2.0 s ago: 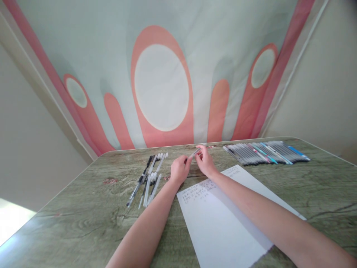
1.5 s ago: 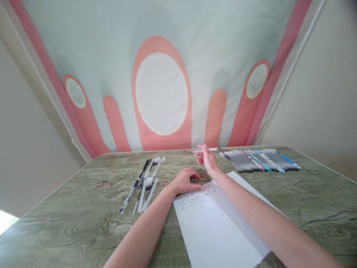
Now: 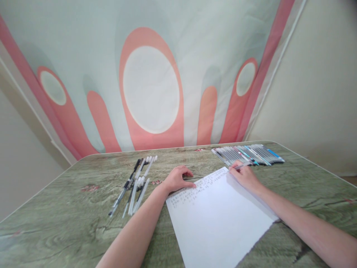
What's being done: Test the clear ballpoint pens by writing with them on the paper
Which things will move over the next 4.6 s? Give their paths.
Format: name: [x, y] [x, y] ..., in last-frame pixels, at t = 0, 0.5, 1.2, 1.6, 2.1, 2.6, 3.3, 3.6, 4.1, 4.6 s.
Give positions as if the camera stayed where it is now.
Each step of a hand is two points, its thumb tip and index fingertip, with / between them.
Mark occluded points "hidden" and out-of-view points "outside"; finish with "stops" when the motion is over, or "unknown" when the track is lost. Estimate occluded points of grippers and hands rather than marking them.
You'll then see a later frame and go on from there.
clear ballpoint pen with black end: [239, 167] [239, 166] [239, 167] [240, 167] [240, 167] [203, 162] stops
right hand: [231, 168]/[232, 172] [231, 168]/[232, 171] [232, 168]/[233, 172] [232, 169]/[233, 172] [232, 167]/[233, 170] [198, 160]/[196, 159] [201, 156]/[197, 156] stops

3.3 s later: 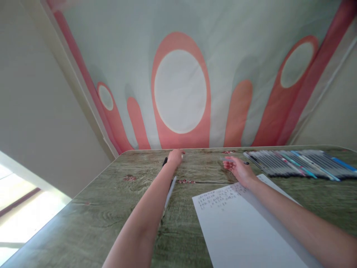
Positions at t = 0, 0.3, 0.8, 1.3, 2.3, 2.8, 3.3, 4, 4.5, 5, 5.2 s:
clear ballpoint pen with black end: [235, 162] [234, 161] [233, 162] [232, 161] [233, 161] [233, 158] [227, 159] [231, 161] stops
frosted pen cap: hidden hidden [189, 161] [193, 164] [203, 173] stops
left hand: [181, 156]/[185, 153] [181, 157]/[185, 155] [187, 162]/[190, 164] [202, 174]/[206, 175] [190, 157]/[189, 157] [203, 152]/[205, 154] [211, 156]/[211, 157] stops

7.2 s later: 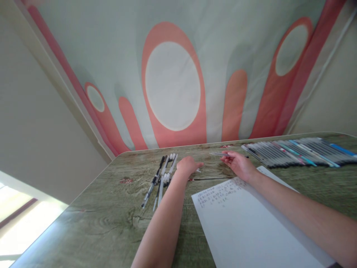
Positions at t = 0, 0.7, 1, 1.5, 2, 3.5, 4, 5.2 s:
clear ballpoint pen with black end: [230, 156] [228, 155] [224, 156] [225, 154] [220, 156] [217, 158] [214, 157] [249, 150]
frosted pen cap: [199, 170] [203, 157] [204, 156] [208, 154] [204, 153] [207, 152] [206, 151] [243, 145]
left hand: [202, 164]/[194, 166] [205, 157]/[202, 156] [203, 154]/[201, 154] [206, 154]/[203, 153] [203, 153]/[200, 153] [214, 155]/[204, 150] [213, 155]/[203, 149] [242, 194]/[245, 181]
right hand: [229, 154]/[226, 152] [227, 155]/[225, 153] [224, 155]/[222, 154] [223, 154]/[219, 153] [222, 157]/[217, 155] [219, 164]/[215, 160] [219, 163]/[216, 161] [255, 153]/[255, 154]

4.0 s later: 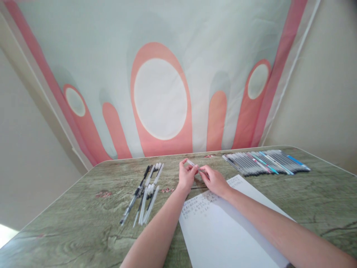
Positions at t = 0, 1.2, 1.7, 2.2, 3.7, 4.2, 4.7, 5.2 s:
clear ballpoint pen with black end: [197, 168] [228, 162] [301, 177] [315, 182] hidden hidden [298, 175] hidden
frosted pen cap: [190, 162] [223, 157] [295, 171] [305, 173] hidden hidden [295, 173] hidden
clear pen barrel: [159, 174] [159, 174] [159, 174] [159, 174] hidden [179, 172] [195, 169] [185, 165]
left hand: [197, 165]/[189, 160] [222, 204]/[225, 190] [221, 205]/[225, 191] [221, 205]/[226, 192] [164, 173]/[166, 172] [178, 177]/[179, 175] [199, 172]/[200, 170] [188, 164]/[190, 166]
right hand: [202, 174]/[200, 172] [233, 164]/[234, 165] [306, 183]/[306, 183] [321, 189]/[325, 190] [202, 174]/[201, 176] [202, 174]/[201, 175] [200, 168]/[197, 169] [202, 165]/[200, 166]

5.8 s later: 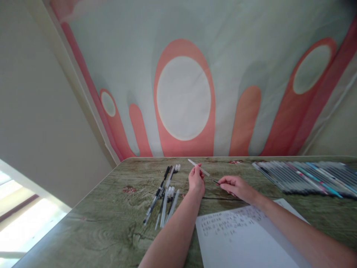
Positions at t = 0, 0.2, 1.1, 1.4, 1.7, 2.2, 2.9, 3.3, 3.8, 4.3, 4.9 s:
clear pen barrel: [199, 167] [199, 167] [208, 172] [212, 173] [210, 170] [218, 179] [226, 178] [226, 177] [229, 172] [234, 172] [238, 169]
thin pen refill: [224, 188] [224, 187] [231, 189] [230, 176] hidden hidden hidden hidden hidden hidden hidden
small dark pen tip: hidden hidden hidden hidden hidden hidden hidden hidden [184, 165] [223, 174] [223, 174]
left hand: [198, 164]/[200, 164] [198, 164]/[200, 164] [208, 167]/[210, 168] [210, 169]/[212, 171] [207, 167]/[209, 169] [220, 173]/[222, 179] [174, 170]/[176, 170] [174, 171]/[175, 171] [186, 167]/[185, 167] [224, 177]/[223, 175] [224, 177]/[224, 175]
right hand: [220, 186]/[217, 187] [221, 185]/[218, 186] [222, 180]/[224, 180] [232, 168]/[228, 173] [233, 167]/[226, 175] [225, 177]/[227, 184] [228, 175]/[227, 176] [228, 175]/[227, 175] [229, 172]/[227, 173] [230, 169]/[229, 168] [229, 171]/[230, 170]

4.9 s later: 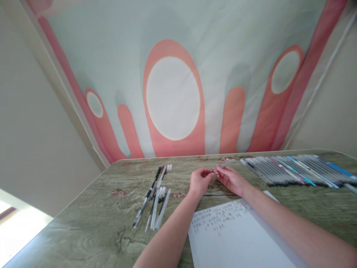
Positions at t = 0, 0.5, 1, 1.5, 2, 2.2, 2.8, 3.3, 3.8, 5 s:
left hand: [214, 174]/[214, 173] [212, 173]/[209, 170] [212, 172]/[211, 171] [212, 173]/[211, 172] [212, 174]/[214, 173] [213, 174]/[215, 173] [212, 171]/[212, 175] [207, 168]/[213, 176] [215, 173]/[209, 165] [216, 174]/[212, 170]

